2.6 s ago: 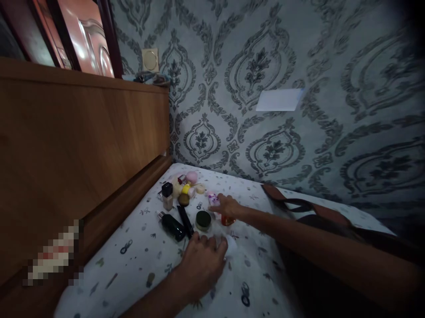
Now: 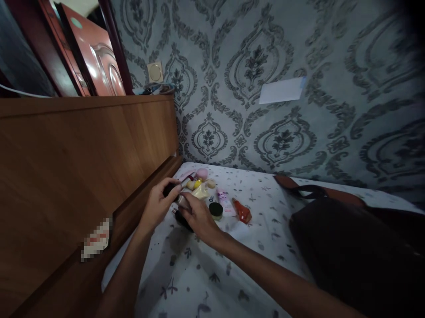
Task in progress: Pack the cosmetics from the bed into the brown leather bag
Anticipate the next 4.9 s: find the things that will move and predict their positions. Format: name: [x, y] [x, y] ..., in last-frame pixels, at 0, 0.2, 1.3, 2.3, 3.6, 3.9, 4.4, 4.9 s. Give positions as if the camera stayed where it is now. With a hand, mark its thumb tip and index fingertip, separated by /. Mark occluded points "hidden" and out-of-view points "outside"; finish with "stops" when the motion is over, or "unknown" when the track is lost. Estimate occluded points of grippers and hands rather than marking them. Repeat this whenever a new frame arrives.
beige foundation bottle with black cap: [177, 196] [184, 209] [231, 283] [239, 248] [257, 247] [265, 259] [276, 273] [270, 272]
pale yellow cosmetic tube: [199, 192] [199, 192] [199, 192] [199, 192] [199, 192] [199, 192] [196, 196] [188, 194]
left hand: [181, 186]/[180, 182] [184, 190]/[187, 191] [226, 240]/[232, 252] [206, 223]/[206, 222] [219, 224]/[219, 218] [200, 202]/[196, 193] [192, 203]/[189, 195] [188, 202]/[184, 196]
right hand: [181, 209]/[176, 199] [183, 221]/[184, 213] [245, 282]/[227, 283] [240, 241]/[238, 235] [266, 243]/[269, 231] [276, 253]/[273, 230] [295, 273]/[284, 242] [291, 272]/[280, 245]

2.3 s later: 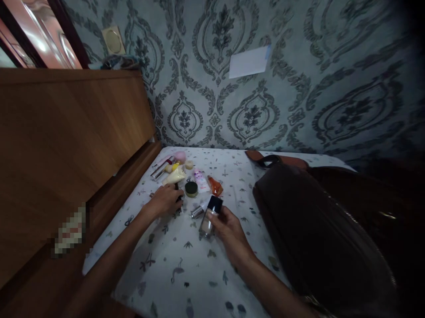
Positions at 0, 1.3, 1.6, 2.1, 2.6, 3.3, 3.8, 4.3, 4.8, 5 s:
beige foundation bottle with black cap: [211, 216] [226, 214] [232, 223] [239, 233] [234, 232] [224, 222] [223, 225] [226, 224] [227, 223] [229, 225]
pale yellow cosmetic tube: [174, 176] [174, 176] [174, 176] [172, 177] [164, 177] hidden hidden hidden [161, 181] [161, 181]
left hand: [181, 201]/[182, 200] [191, 199]/[191, 194] [176, 182]/[173, 174] [170, 184]/[167, 178] [165, 184]/[162, 179] [181, 162]/[178, 158] [184, 160]/[180, 157] [187, 168]/[184, 164] [201, 206]/[200, 195] [222, 245]/[223, 223]
right hand: [206, 209]/[208, 205] [224, 207]/[231, 197] [231, 213]/[234, 196] [241, 226]/[240, 204] [240, 225]/[238, 207] [227, 215]/[230, 204] [230, 217]/[230, 208] [234, 217]/[234, 208] [234, 218]/[235, 206] [237, 220]/[236, 206]

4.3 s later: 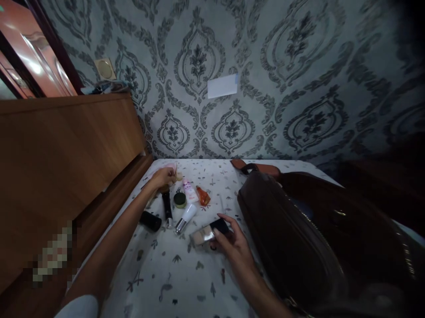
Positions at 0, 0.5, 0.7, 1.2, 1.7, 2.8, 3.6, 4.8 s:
beige foundation bottle with black cap: [209, 232] [208, 231] [210, 233] [224, 242] outside [359, 210] [305, 215] [286, 219]
left hand: [175, 180]/[173, 176] [186, 216]/[186, 206] [205, 254]/[206, 232] [218, 265]/[220, 241] [307, 258]/[304, 226] [299, 262]/[331, 269] [297, 260]/[333, 270] [310, 267]/[342, 269]
right hand: [214, 225]/[217, 216] [213, 226]/[217, 214] [215, 227]/[217, 214] [227, 247]/[228, 218] outside [363, 218]/[382, 195] [311, 227]/[309, 214] [300, 234]/[284, 218]

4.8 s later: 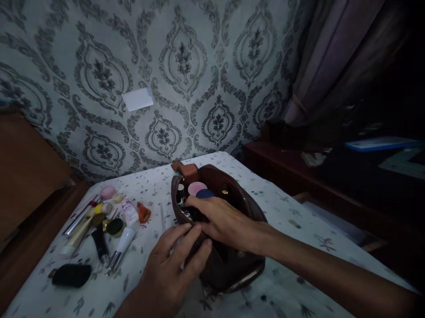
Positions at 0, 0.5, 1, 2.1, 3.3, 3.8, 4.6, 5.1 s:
white bottle with silver cap: [122, 249] [122, 249] [122, 242] [130, 262] [227, 177] [205, 178] [217, 198] [220, 200]
left hand: [188, 256]/[208, 245] [168, 271]/[183, 257] [114, 263]/[117, 255] [120, 274]/[123, 250] [186, 255]/[207, 241] [186, 252]/[207, 241] [187, 257]/[208, 241] [190, 257]/[209, 241]
right hand: [196, 222]/[186, 213] [210, 199]/[203, 194] outside [128, 286]/[128, 277] [223, 176]/[225, 177] [211, 182]/[205, 176] [219, 190]/[211, 190] [229, 195]/[214, 193]

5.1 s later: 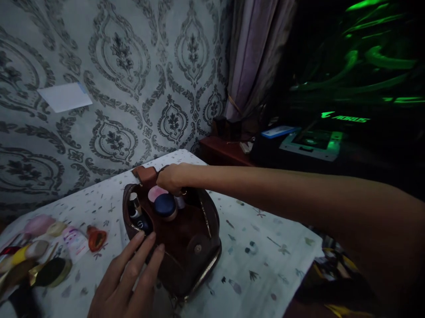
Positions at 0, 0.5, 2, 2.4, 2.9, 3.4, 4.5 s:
white bottle with silver cap: [179, 199] hidden [174, 203] [174, 205] [176, 207] [176, 205] [180, 204]
left hand: [145, 275]/[163, 250] [163, 210]/[153, 205] [162, 216]/[155, 205] [161, 209]/[155, 200] [161, 210]/[154, 202] [146, 246]/[157, 234] [131, 254]/[148, 234]

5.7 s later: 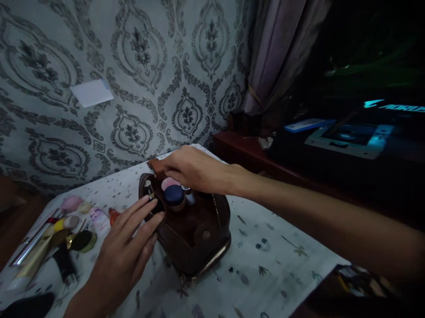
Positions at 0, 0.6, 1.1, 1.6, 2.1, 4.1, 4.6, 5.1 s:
orange perfume bottle: [114, 216] [114, 216] [114, 216] [114, 216] [114, 216] [107, 222] [103, 219] [128, 165]
left hand: [150, 231]/[165, 217] [143, 235]/[157, 216] [141, 237]/[155, 218] [142, 239]/[155, 220] [139, 239]/[155, 221] [133, 269]/[135, 266] [127, 272]/[132, 270] [112, 263]/[122, 244]
right hand: [170, 171]/[168, 176] [181, 163]/[181, 172] [198, 192]/[193, 196] [161, 214]/[150, 206] [169, 220]/[156, 212] [100, 223]/[96, 219] [83, 227]/[91, 226] [60, 168]/[96, 162]

